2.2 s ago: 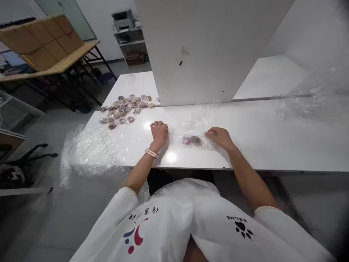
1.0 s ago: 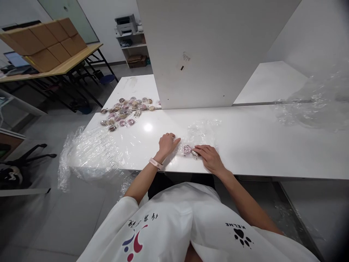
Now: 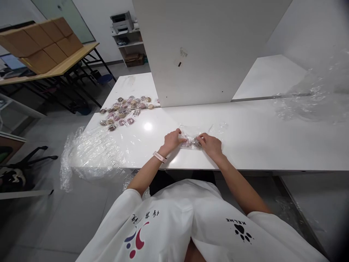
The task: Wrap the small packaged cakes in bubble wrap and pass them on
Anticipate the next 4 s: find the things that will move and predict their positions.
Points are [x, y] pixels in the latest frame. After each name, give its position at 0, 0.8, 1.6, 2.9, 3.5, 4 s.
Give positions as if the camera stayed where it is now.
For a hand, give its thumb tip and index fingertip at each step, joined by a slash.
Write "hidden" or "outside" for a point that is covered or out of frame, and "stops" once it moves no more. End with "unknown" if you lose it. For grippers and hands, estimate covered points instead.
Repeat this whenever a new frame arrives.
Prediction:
bubble wrap sheet: [194, 137] [192, 136] [200, 139] [191, 140] [234, 98] [238, 97]
pair of small packaged cakes: [191, 142] [189, 139] [199, 143] [190, 142] [235, 99] [238, 97]
left hand: [185, 139]/[181, 135] [176, 135]/[178, 136] [197, 149]/[200, 139] [185, 136]/[187, 135] [173, 150]/[171, 141] [174, 149]/[172, 141]
right hand: [198, 137]/[198, 139] [196, 147]/[193, 140] [208, 143]/[205, 142] [193, 143]/[191, 138] [239, 96]/[244, 87] [271, 118]/[276, 114]

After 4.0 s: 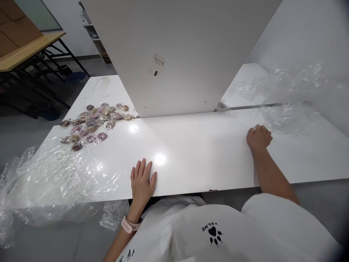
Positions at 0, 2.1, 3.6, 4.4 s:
bubble wrap sheet: [286, 119] [187, 116] [178, 160] [181, 163]
pair of small packaged cakes: hidden hidden [116, 138] [182, 177]
left hand: [154, 173]/[152, 163] [90, 191]/[90, 190] [122, 140]/[118, 133] [184, 192]/[182, 168]
right hand: [251, 131]/[255, 126] [249, 162]/[245, 150] [186, 134]/[187, 127] [183, 138]/[185, 127]

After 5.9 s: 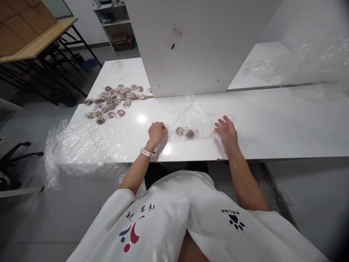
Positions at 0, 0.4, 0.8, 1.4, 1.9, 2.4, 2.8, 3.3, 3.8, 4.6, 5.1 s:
bubble wrap sheet: [194, 122] [196, 124] [192, 131] [187, 127] [193, 127] [195, 129] [202, 129] [180, 123] [181, 120] [180, 124] [208, 103]
pair of small packaged cakes: [185, 132] [187, 133] [185, 141] [184, 131] [184, 130] [186, 132] [188, 125] [181, 127] [180, 126] [180, 124] hidden
left hand: [163, 130]/[165, 132] [179, 140]/[185, 131] [177, 134]/[175, 135] [177, 126]/[174, 126] [168, 127]/[166, 115] [182, 127]/[181, 120] [185, 136]/[193, 127] [183, 135]/[185, 136] [179, 133]/[186, 125] [182, 117]/[180, 121] [165, 143]/[162, 134]
right hand: [221, 125]/[220, 116] [189, 140]/[187, 128] [194, 135]/[196, 137] [192, 127]/[192, 129] [190, 136]/[187, 130] [190, 135]/[187, 130] [218, 149]/[220, 145] [182, 126]/[180, 128] [184, 129]/[179, 127] [181, 129]/[178, 116] unknown

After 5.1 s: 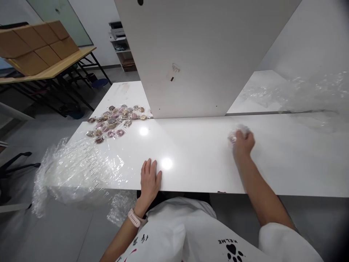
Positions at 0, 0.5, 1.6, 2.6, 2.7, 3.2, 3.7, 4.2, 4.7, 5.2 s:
bubble wrap sheet: [207, 127] [231, 110] [235, 110] stops
bubble wrap sheet: [314, 102] [314, 102] [314, 102] [208, 167] [201, 168] [193, 159] [177, 160] [179, 155] stops
pair of small packaged cakes: hidden hidden hidden [119, 150] [119, 150] [119, 150] [119, 150] [122, 143] [133, 146] [191, 179]
left hand: [161, 170]/[158, 159] [160, 170]/[158, 159] [161, 169]/[159, 158] [157, 169]/[157, 161] [157, 166]/[157, 159] [171, 173]/[169, 163] [157, 156]/[157, 149] [136, 136]/[132, 132] [145, 141]/[140, 139] [197, 163]/[197, 156]

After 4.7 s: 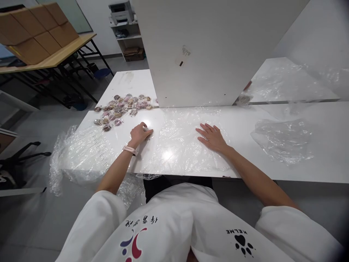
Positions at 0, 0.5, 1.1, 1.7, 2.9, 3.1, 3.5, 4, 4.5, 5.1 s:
bubble wrap sheet: [185, 140] [185, 140] [185, 140] [185, 140] [189, 133] [189, 135] [191, 138] [192, 139] [195, 140] [192, 146]
pair of small packaged cakes: [145, 129] [208, 151] [211, 162] [191, 162] [200, 156] [196, 156] [193, 162] [194, 160] [192, 155] [189, 157]
left hand: [151, 130]/[146, 127] [203, 150]/[203, 143] [171, 177]/[176, 163] [160, 174]/[168, 165] [183, 160]/[189, 152] [182, 154]/[186, 148] [180, 148]/[178, 146] [180, 153]/[183, 150] [182, 148]/[185, 144] [173, 144]/[170, 140]
right hand: [199, 138]/[196, 130] [199, 138]/[196, 130] [190, 161]/[189, 149] [192, 167]/[188, 157] [204, 139]/[201, 141] [194, 152]/[190, 146] [193, 150]/[193, 147] [200, 155]/[196, 151] [196, 149]/[195, 143] [197, 148]/[193, 143]

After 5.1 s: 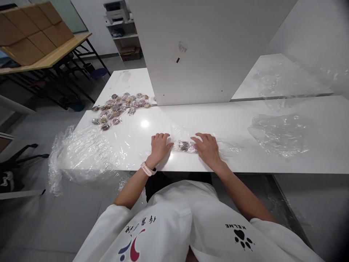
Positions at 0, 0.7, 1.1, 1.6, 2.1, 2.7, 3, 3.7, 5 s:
bubble wrap sheet: [191, 142] [194, 143] [205, 142] [185, 139] [186, 140] [184, 134] [178, 137] [258, 100] [247, 93]
pair of small packaged cakes: [187, 146] [185, 146] [194, 148] [184, 147] [187, 145] [184, 136] [178, 138] [259, 102] [247, 93]
bubble wrap sheet: [279, 135] [279, 135] [279, 135] [279, 135] [279, 135] [279, 135] [279, 135] [279, 135] [204, 136]
left hand: [172, 141]/[169, 137] [179, 146]/[179, 142] [186, 154]/[189, 143] [187, 154]/[189, 146] [182, 144]/[184, 141] [178, 132]/[175, 130] [179, 136]/[178, 135] [175, 150]/[174, 142] [166, 140]/[175, 133]
right hand: [196, 144]/[192, 139] [188, 151]/[183, 146] [216, 164]/[215, 159] [188, 152]/[184, 145] [193, 146]/[189, 142] [186, 140]/[188, 135] [182, 136]/[185, 144] [252, 102]/[261, 99] [235, 131]/[227, 135]

